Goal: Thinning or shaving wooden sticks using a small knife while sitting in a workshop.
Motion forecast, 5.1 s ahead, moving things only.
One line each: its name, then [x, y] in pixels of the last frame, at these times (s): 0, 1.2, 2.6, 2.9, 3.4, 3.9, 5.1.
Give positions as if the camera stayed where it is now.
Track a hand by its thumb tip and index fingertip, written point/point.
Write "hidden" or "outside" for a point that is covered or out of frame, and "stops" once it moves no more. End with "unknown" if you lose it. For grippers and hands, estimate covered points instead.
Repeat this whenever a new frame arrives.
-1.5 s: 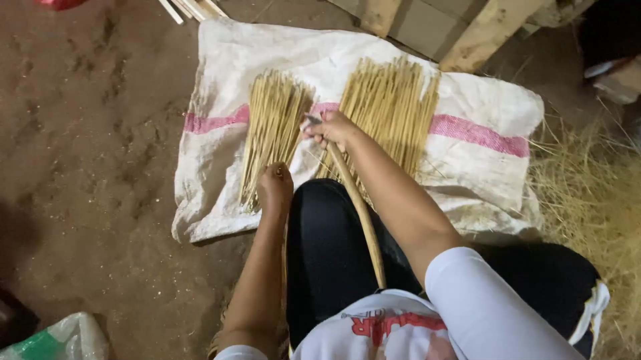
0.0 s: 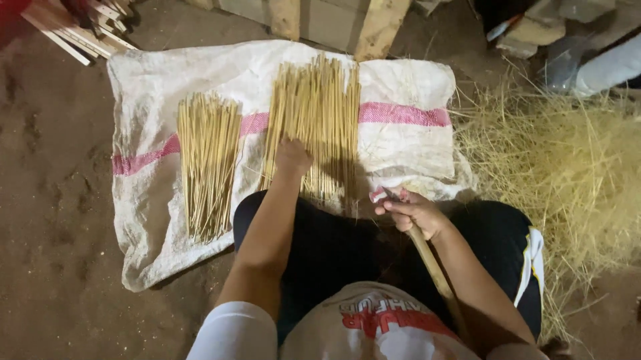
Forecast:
knife with long wooden handle: [429, 258] [452, 271] [410, 285] [495, 260] [495, 254] [492, 266] [491, 268]
thin bamboo stick: hidden [354, 202] [398, 194] [388, 204] [404, 208] [404, 213] [393, 205]
left hand: [309, 155]/[297, 146] [324, 192]/[327, 190] [355, 232]/[357, 229] [347, 240]/[351, 236] [357, 245]/[363, 246] [357, 243]/[362, 244] [350, 239]/[350, 233]
right hand: [385, 204]/[380, 198] [430, 182]/[410, 178] [365, 227]/[371, 229] [478, 163]/[463, 152] [487, 156]/[484, 156] [466, 165]/[460, 162] [470, 165]/[456, 165]

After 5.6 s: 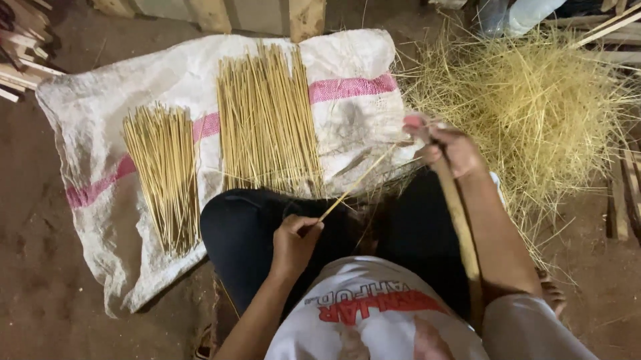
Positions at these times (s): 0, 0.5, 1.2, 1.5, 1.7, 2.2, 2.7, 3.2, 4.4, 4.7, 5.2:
knife with long wooden handle: [457, 212] [445, 219] [386, 246] [434, 226] [385, 248] [405, 243] [397, 251] [434, 236] [431, 239] [420, 241] [397, 252]
thin bamboo stick: [356, 183] [360, 183] [358, 171] [356, 179] [360, 170] [351, 186] [350, 195] [360, 194] [343, 196] [357, 188] [356, 188]
left hand: [319, 223]/[317, 219] [322, 222]/[320, 219] [325, 207]/[327, 205] [317, 214]/[316, 214] [321, 201]/[320, 207] [329, 214]/[328, 206] [334, 212]/[335, 212] [340, 215]/[343, 215] [258, 207]/[265, 199] [324, 218]/[326, 216] [329, 217]/[330, 216]
right hand: [427, 124]/[414, 121] [405, 134]/[408, 136] [339, 200]/[341, 198] [392, 145]/[395, 145] [335, 197]/[338, 198] [363, 182]/[362, 182] [353, 202]/[354, 195] [402, 160]/[397, 158] [394, 169]/[396, 174] [379, 175]/[389, 178] [346, 199]/[344, 201]

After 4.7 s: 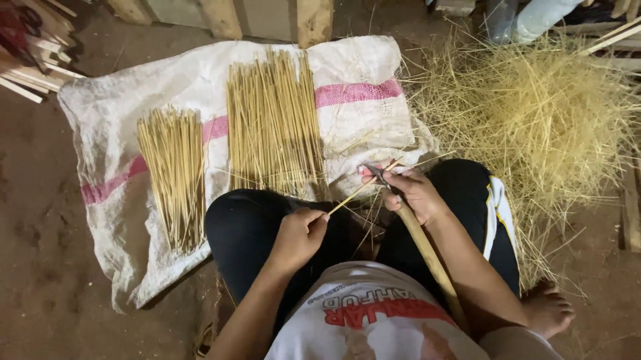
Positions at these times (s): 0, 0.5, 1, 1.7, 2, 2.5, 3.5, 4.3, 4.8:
knife with long wooden handle: [423, 243] [400, 253] [399, 256] [430, 238] [427, 239] [440, 234] [438, 232] [409, 256] [413, 253]
thin bamboo stick: [361, 189] [359, 189] [362, 185] [358, 190] [362, 190] [361, 191] [364, 189] [358, 193] [349, 204]
left hand: [327, 218]/[329, 216] [332, 217]/[333, 216] [335, 220]/[337, 215] [330, 225]/[334, 225] [332, 228]/[338, 225] [329, 227]/[336, 219] [328, 232]/[339, 226] [326, 233]/[339, 231] [334, 225]/[336, 219]
right hand: [382, 176]/[393, 179] [349, 200]/[347, 201] [351, 203]/[357, 203] [391, 149]/[390, 155] [382, 168]/[387, 172] [397, 153]/[400, 153] [390, 150]/[389, 155] [354, 195]/[352, 196] [356, 184]/[353, 191]

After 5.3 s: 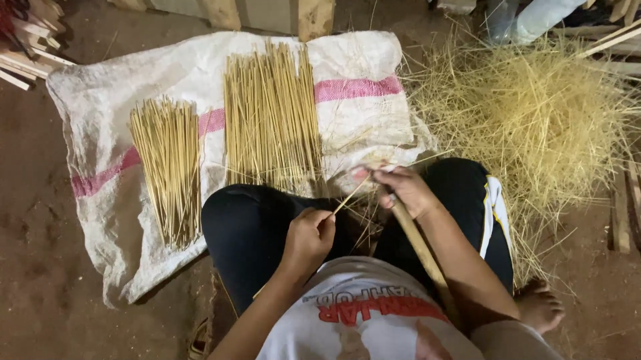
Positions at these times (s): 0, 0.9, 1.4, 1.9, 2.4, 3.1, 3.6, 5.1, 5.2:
knife with long wooden handle: [419, 245] [437, 230] [412, 238] [389, 255] [423, 237] [384, 250] [445, 221] [305, 193] [318, 185]
thin bamboo stick: [347, 200] [320, 218] [339, 213] [361, 178] [345, 194] [346, 187] [344, 195] hidden hidden
left hand: [332, 219]/[332, 219] [326, 218]/[324, 215] [345, 213]/[353, 217] [326, 217]/[327, 215] [321, 219]/[322, 217] [326, 207]/[329, 207] [297, 234]/[297, 233] [198, 216]/[195, 220] [202, 211]/[194, 215]
right hand: [376, 174]/[376, 174] [403, 153]/[401, 159] [374, 159]/[354, 165] [335, 198]/[345, 202] [379, 151]/[374, 156] [334, 201]/[337, 203] [410, 140]/[408, 143] [234, 149]/[229, 152] [254, 138]/[248, 140]

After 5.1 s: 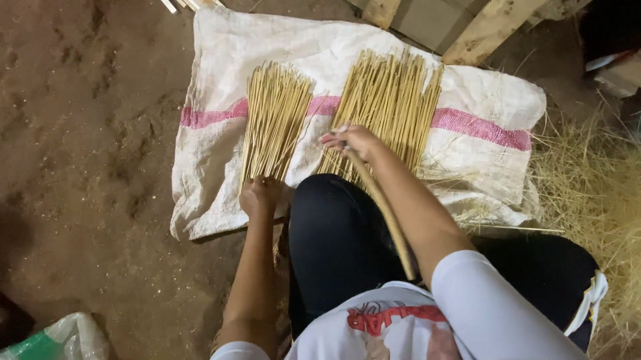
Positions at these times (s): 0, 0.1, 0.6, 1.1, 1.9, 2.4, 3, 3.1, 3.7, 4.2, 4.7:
knife with long wooden handle: [384, 203] [401, 201] [485, 268] [500, 284] [507, 295] [511, 297] [536, 301] [563, 296] [542, 303] [545, 286] [560, 300]
thin bamboo stick: hidden hidden hidden hidden [476, 200] [463, 207] [462, 221] [452, 218] [452, 218] [465, 222] [460, 228]
left hand: [269, 181]/[264, 184] [275, 178]/[266, 179] [345, 142]/[336, 142] [394, 185]/[392, 187] [417, 224]/[415, 218] [407, 230]/[406, 225] [409, 240]/[410, 238] [406, 240]/[406, 234] [406, 242]/[410, 243] [416, 241]/[418, 241] [410, 246]/[413, 242]
right hand: [336, 135]/[328, 135] [359, 133]/[351, 132] [460, 192]/[456, 193] [483, 205]/[476, 200] [492, 206]/[493, 210] [489, 203]/[487, 200] [524, 197]/[514, 200] [581, 194]/[571, 199] [530, 197]/[514, 190] [559, 196]/[550, 188] [556, 201]/[547, 198]

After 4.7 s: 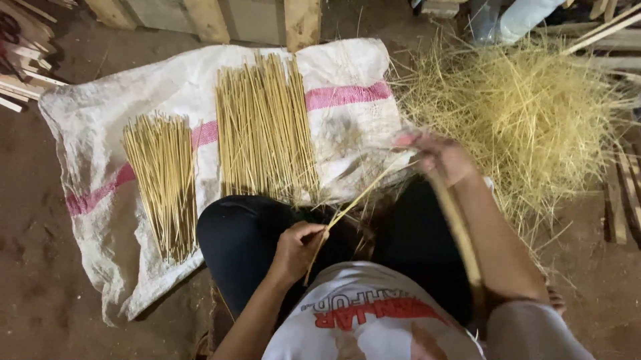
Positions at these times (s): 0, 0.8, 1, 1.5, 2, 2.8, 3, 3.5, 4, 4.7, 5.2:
knife with long wooden handle: [456, 222] [390, 254] [426, 243] [407, 252] [406, 249] [405, 251] [392, 257] [421, 250] [423, 239] [396, 252] [395, 257]
thin bamboo stick: [361, 196] [364, 183] [357, 192] [352, 190] [345, 193] [346, 199] [344, 207] [352, 206] [288, 185] [342, 195] [340, 197]
left hand: [325, 234]/[327, 228] [332, 218]/[330, 215] [330, 223]/[328, 220] [327, 217]/[324, 218] [321, 213]/[321, 216] [332, 222]/[332, 218] [333, 223]/[334, 221] [336, 226]/[338, 227] [288, 186]/[294, 181] [329, 218]/[328, 209] [324, 224]/[327, 222]
right hand: [417, 138]/[409, 138] [346, 206]/[345, 207] [377, 177]/[376, 176] [356, 189]/[357, 191] [359, 185]/[359, 187] [361, 187]/[360, 188] [348, 209]/[350, 213] [373, 173]/[372, 180] [396, 161]/[373, 157] [348, 188]/[351, 192] [339, 194]/[336, 196]

